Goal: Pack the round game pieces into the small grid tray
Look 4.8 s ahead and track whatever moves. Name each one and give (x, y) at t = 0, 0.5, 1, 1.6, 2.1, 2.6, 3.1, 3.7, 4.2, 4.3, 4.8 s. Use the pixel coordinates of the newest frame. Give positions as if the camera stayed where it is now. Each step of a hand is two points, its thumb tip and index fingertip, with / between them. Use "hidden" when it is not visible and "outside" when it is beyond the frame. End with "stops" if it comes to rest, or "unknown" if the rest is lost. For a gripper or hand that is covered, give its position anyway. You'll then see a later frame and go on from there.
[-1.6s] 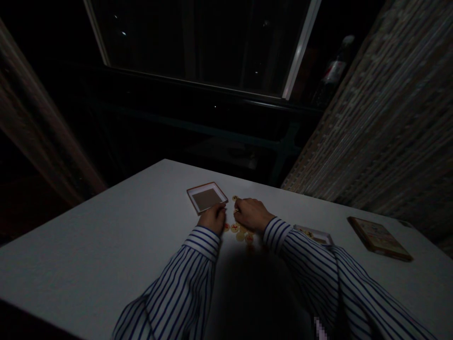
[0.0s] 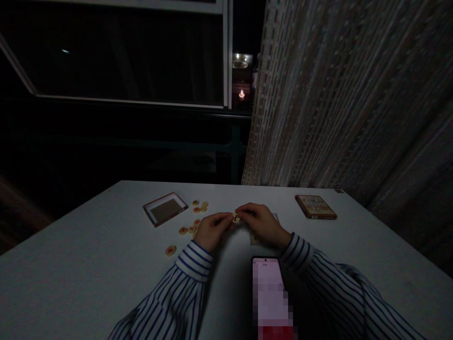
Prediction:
round wooden piece with black character: (236, 218) (255, 213) (262, 208) (269, 204) (270, 212) (270, 214) stops
left hand: (234, 217)/(236, 216) (254, 213)/(252, 212) (259, 210)/(258, 210) (250, 221)/(249, 219) (249, 223)/(249, 221) (249, 224)/(249, 221) (249, 224)/(249, 222) stops
right hand: (240, 213)/(234, 212) (256, 220)/(252, 209) (265, 214)/(260, 206) (272, 208)/(267, 202) (272, 216)/(269, 213) (271, 218)/(270, 215) (270, 217)/(271, 217) stops

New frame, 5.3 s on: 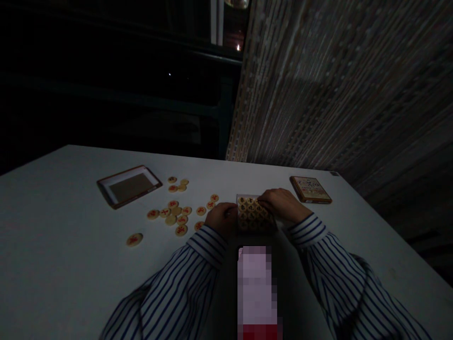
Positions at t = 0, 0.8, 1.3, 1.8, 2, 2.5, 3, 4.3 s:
left hand: (235, 210)/(238, 208) (235, 210)/(238, 208) (235, 210)/(238, 208) (235, 210)/(238, 208) (235, 211)/(237, 208) (239, 229)/(241, 216) (235, 230)/(242, 217) (237, 225)/(239, 226)
right hand: (262, 204)/(262, 205) (256, 201)/(256, 201) (253, 202)/(253, 203) (254, 199)/(254, 200) (260, 194)/(258, 195) (280, 236)/(273, 216) (278, 233)/(271, 215) (287, 221)/(287, 231)

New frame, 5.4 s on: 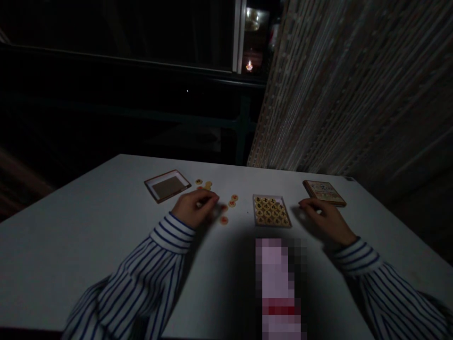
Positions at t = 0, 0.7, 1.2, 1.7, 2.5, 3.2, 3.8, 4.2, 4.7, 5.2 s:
round wooden piece with black character: (200, 181) (200, 181) (200, 181) (199, 183) (202, 172) (239, 178) (261, 191) (271, 191) (281, 193) (282, 199)
left hand: (219, 199)/(219, 200) (188, 177)/(189, 176) (196, 184)/(195, 183) (198, 183)/(198, 185) (200, 172)/(204, 169) (240, 182)/(240, 174) (262, 194)/(261, 189) (264, 196)/(262, 193) (258, 210)/(259, 205) (259, 210)/(260, 206)
right hand: (304, 206)/(300, 206) (236, 177)/(234, 178) (208, 178)/(205, 179) (206, 182)/(201, 185) (200, 170)/(204, 172) (243, 176)/(242, 178) (265, 198)/(261, 187) (274, 196)/(271, 188) (283, 196)/(281, 192) (283, 201)/(281, 198)

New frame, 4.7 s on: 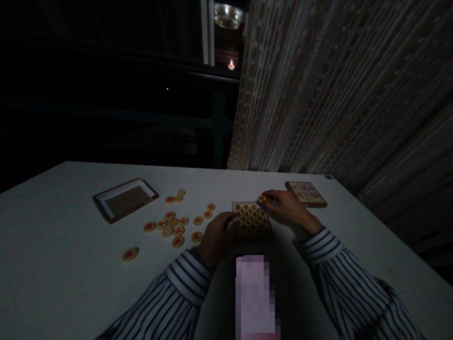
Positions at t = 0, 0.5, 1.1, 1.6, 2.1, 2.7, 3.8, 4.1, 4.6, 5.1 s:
round wooden piece with black character: (262, 198) (263, 205) (262, 206) stops
left hand: (236, 222)/(238, 215) (237, 222)/(239, 216) (237, 222)/(239, 217) (236, 223)/(239, 218) (236, 223)/(239, 218) (235, 224)/(238, 219) (236, 224)/(239, 219) (236, 224)/(239, 220) (236, 224)/(238, 220) (236, 232)/(238, 222)
right hand: (264, 203)/(261, 197) (264, 208)/(262, 203) (263, 208)/(261, 205) (262, 208)/(261, 205) (263, 208)/(261, 206) (264, 208)/(262, 206) (262, 207)/(261, 206) (262, 208)/(261, 206) (266, 208)/(263, 207) (277, 236)/(271, 220)

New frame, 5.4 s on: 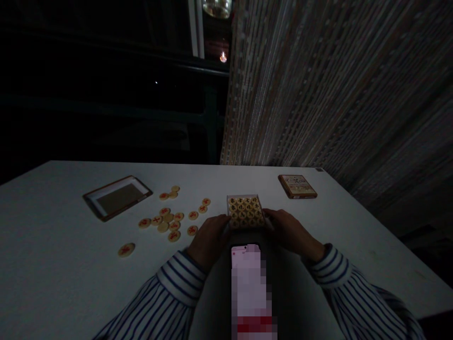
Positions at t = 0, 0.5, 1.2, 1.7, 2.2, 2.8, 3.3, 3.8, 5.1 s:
round wooden piece with red character: (193, 230) (193, 230) (193, 230) (193, 230) (193, 230) (193, 230) (193, 230) (193, 230) (231, 214)
left hand: (228, 233)/(233, 218) (227, 231)/(232, 219) (224, 230)/(229, 218) (223, 231)/(229, 219) (213, 225)/(213, 212) (194, 236)/(190, 224) (193, 239)/(192, 230) (193, 236)/(192, 231) (232, 214)/(231, 212)
right hand: (268, 230)/(262, 211) (267, 229)/(261, 211) (262, 228)/(257, 212) (261, 228)/(257, 212) (264, 228)/(263, 211) (244, 204)/(241, 205) (210, 220)/(213, 221) (205, 231)/(202, 230) (234, 213)/(231, 214)

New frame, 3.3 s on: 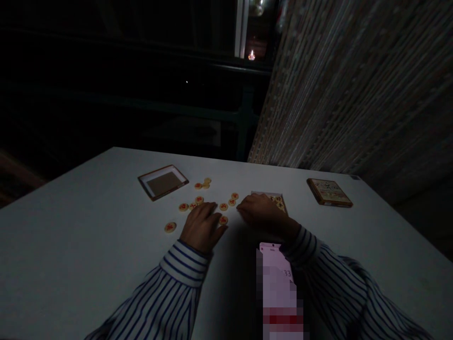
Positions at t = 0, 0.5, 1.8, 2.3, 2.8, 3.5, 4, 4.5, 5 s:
round wooden piece with red character: (224, 220) (224, 220) (263, 208) (266, 214) (266, 212) (267, 215) (269, 214) (287, 209) (286, 215)
left hand: (224, 227)/(223, 218) (224, 224)/(223, 220) (265, 208)/(263, 207) (266, 212)/(264, 210) (266, 212)/(261, 206) (268, 213)/(266, 213) (268, 212)/(266, 211) (260, 216)/(257, 209) (260, 220)/(261, 210)
right hand: (241, 211)/(242, 214) (236, 221)/(232, 220) (268, 208)/(263, 209) (273, 219)/(267, 213) (275, 219)/(269, 211) (272, 221)/(267, 213) (270, 220)/(264, 213) (289, 218)/(284, 206) (289, 222)/(286, 215)

